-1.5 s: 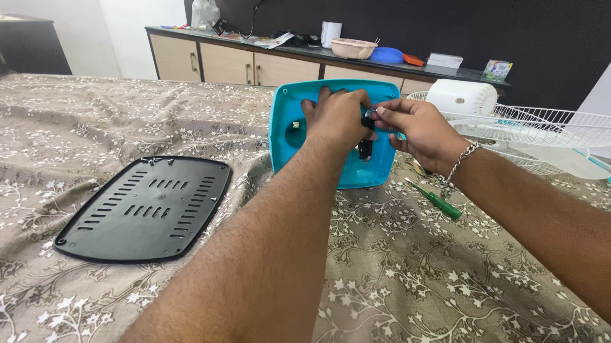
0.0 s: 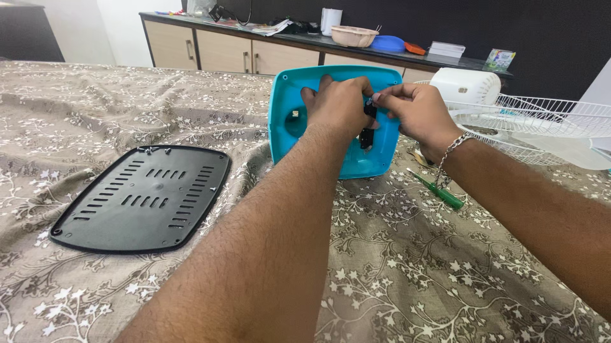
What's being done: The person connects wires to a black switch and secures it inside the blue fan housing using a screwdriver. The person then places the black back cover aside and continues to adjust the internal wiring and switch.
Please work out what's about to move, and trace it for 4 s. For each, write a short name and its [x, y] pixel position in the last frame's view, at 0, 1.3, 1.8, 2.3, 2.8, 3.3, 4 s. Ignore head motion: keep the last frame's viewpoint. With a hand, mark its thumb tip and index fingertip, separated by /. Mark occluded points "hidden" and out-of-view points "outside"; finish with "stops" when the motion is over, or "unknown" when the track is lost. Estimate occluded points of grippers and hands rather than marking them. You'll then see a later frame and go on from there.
green screwdriver: [438, 191] [438, 191] [438, 191] [438, 191] [438, 191] [455, 117] [421, 97]
right hand: [379, 101]/[377, 104] [371, 107]/[386, 105] [374, 106]/[385, 102] [373, 98]/[388, 100] [423, 157]/[432, 159] [452, 126]/[449, 126] [408, 104]/[411, 94]

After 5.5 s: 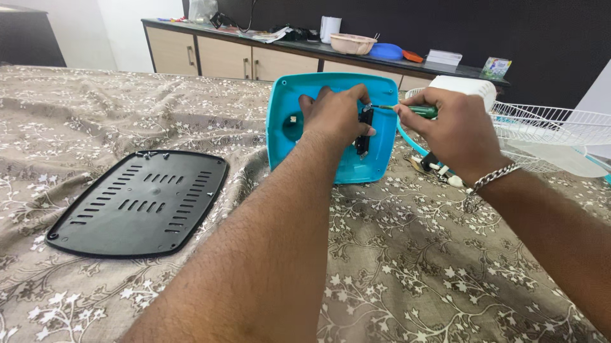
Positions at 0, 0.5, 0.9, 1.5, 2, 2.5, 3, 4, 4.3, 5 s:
right hand: [399, 112]/[408, 107] [401, 111]/[417, 116] [404, 114]/[422, 107] [404, 110]/[419, 121] [399, 105]/[414, 110] [402, 106]/[417, 112] [409, 109]/[416, 128] [391, 104]/[408, 92] [397, 115]/[408, 104] [396, 109]/[416, 104]

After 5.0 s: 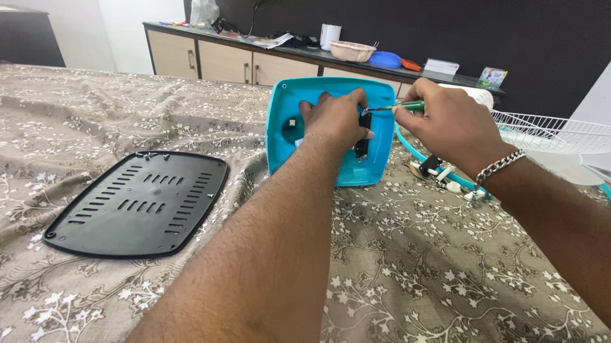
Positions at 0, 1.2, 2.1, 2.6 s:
green screwdriver: [405, 106] [414, 120] [430, 153] [431, 157]
left hand: [370, 140]/[360, 108] [357, 127]/[341, 113] [213, 194]/[210, 191] [379, 141]/[382, 139]
right hand: [396, 113]/[415, 109] [424, 130]/[413, 134] [421, 148]/[419, 157] [407, 156]/[387, 160]

